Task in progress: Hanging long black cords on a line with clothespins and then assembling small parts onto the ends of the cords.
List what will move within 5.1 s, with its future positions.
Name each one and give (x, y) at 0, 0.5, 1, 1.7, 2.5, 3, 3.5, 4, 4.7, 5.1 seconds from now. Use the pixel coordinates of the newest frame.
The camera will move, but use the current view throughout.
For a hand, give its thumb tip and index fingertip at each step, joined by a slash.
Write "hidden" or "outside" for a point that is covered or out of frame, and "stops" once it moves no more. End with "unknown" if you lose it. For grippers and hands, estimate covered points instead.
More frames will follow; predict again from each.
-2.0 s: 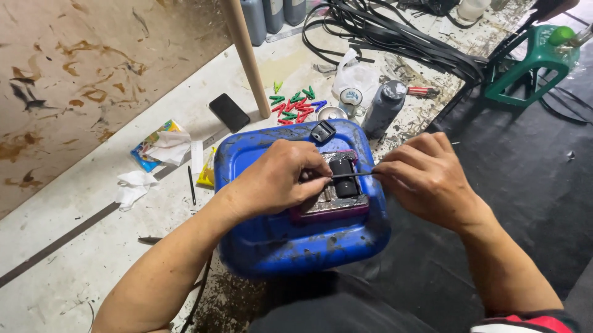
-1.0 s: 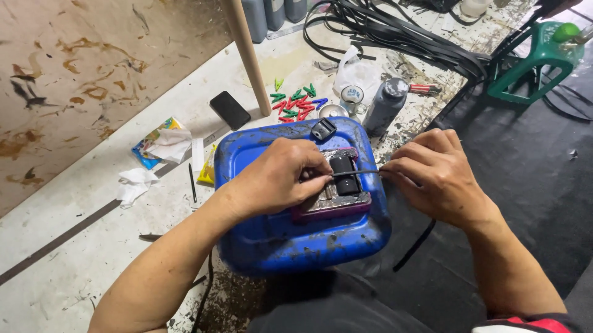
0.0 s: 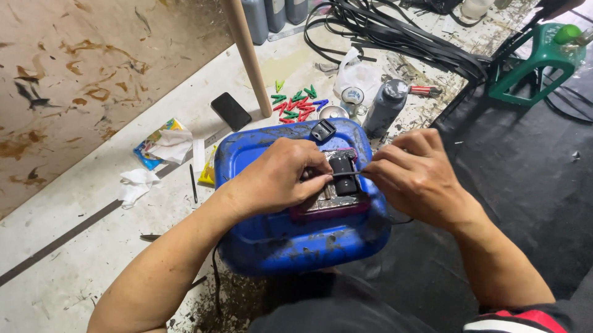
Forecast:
right hand: (367, 166)/(370, 174) (353, 170)/(363, 173) (347, 170)/(356, 172) (376, 172)/(383, 173) (356, 174)/(361, 171) (370, 170)/(379, 169) (376, 170)/(383, 169) (384, 167)/(389, 171) (352, 169)/(358, 171) (381, 164)/(387, 166)

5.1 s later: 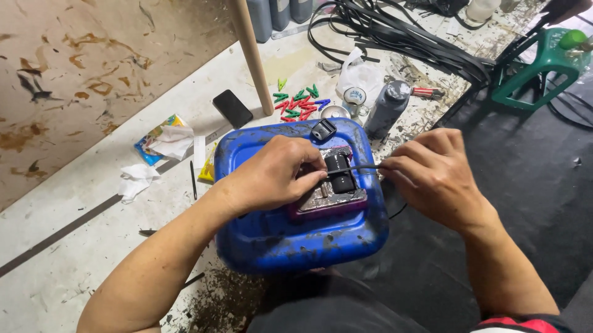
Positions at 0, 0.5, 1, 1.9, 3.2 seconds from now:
long flat black cord: (352, 167) (351, 169) (355, 171) (387, 167) (370, 266)
left hand: (324, 175)/(321, 176) (324, 177)/(321, 176) (326, 176)/(323, 177) (353, 168)/(350, 167) (321, 276)/(302, 285)
right hand: (380, 166)/(386, 168) (376, 167)/(381, 168) (382, 169)/(388, 170) (417, 165)/(421, 169) (412, 262)/(424, 268)

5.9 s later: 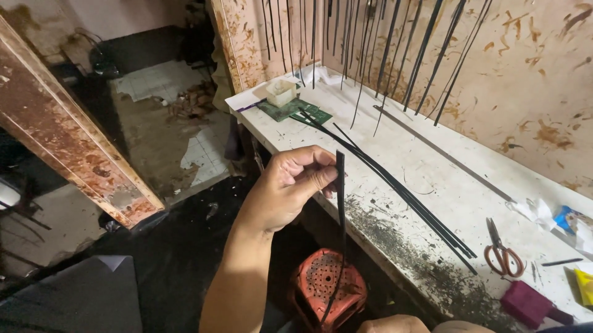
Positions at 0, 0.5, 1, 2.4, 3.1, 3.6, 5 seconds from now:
long flat black cord: (343, 236) (351, 246) (353, 258) (354, 253) (340, 247) (348, 245) (296, 116)
left hand: (336, 168)/(341, 172) (342, 163)/(346, 167) (345, 179)/(346, 178) (343, 180)/(345, 179) (311, 158)/(312, 151) (289, 179)/(290, 182) (310, 185)/(311, 181)

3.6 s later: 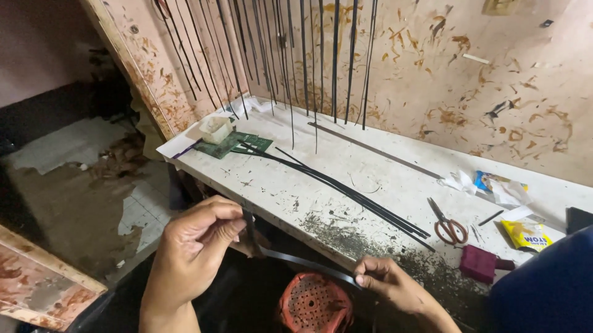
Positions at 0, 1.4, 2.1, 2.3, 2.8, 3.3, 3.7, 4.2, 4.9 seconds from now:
long flat black cord: (320, 268) (234, 157) (216, 85) (210, 79) (209, 48) outside outside outside outside
left hand: (243, 224)/(245, 226) (266, 222)/(266, 217) (274, 167)/(275, 161) (265, 155)/(267, 150) (232, 94)/(233, 94) outside outside outside outside
right hand: (356, 281)/(359, 288) (239, 156)/(244, 163) (221, 90)/(227, 100) (218, 85)/(221, 92) (217, 56)/(220, 65) outside outside outside outside

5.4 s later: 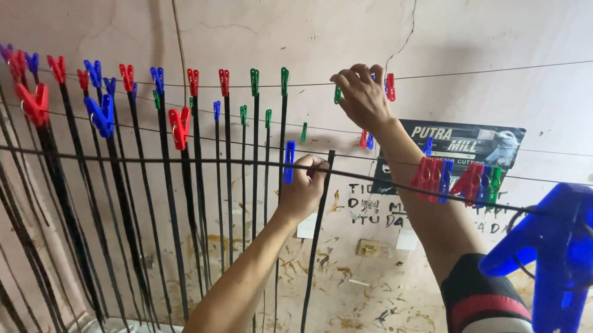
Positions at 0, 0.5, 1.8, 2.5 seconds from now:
long flat black cord: (312, 254) (322, 226) (324, 209) (310, 215)
green plastic clothespin: (338, 93) (335, 85) (336, 88) (325, 88)
left hand: (324, 165)/(326, 170) (330, 133)/(334, 137) (326, 112)/(331, 112) (328, 140)/(332, 139)
right hand: (340, 96)/(335, 83) (327, 81)/(326, 73) (326, 71)/(327, 76) (317, 71)/(319, 76)

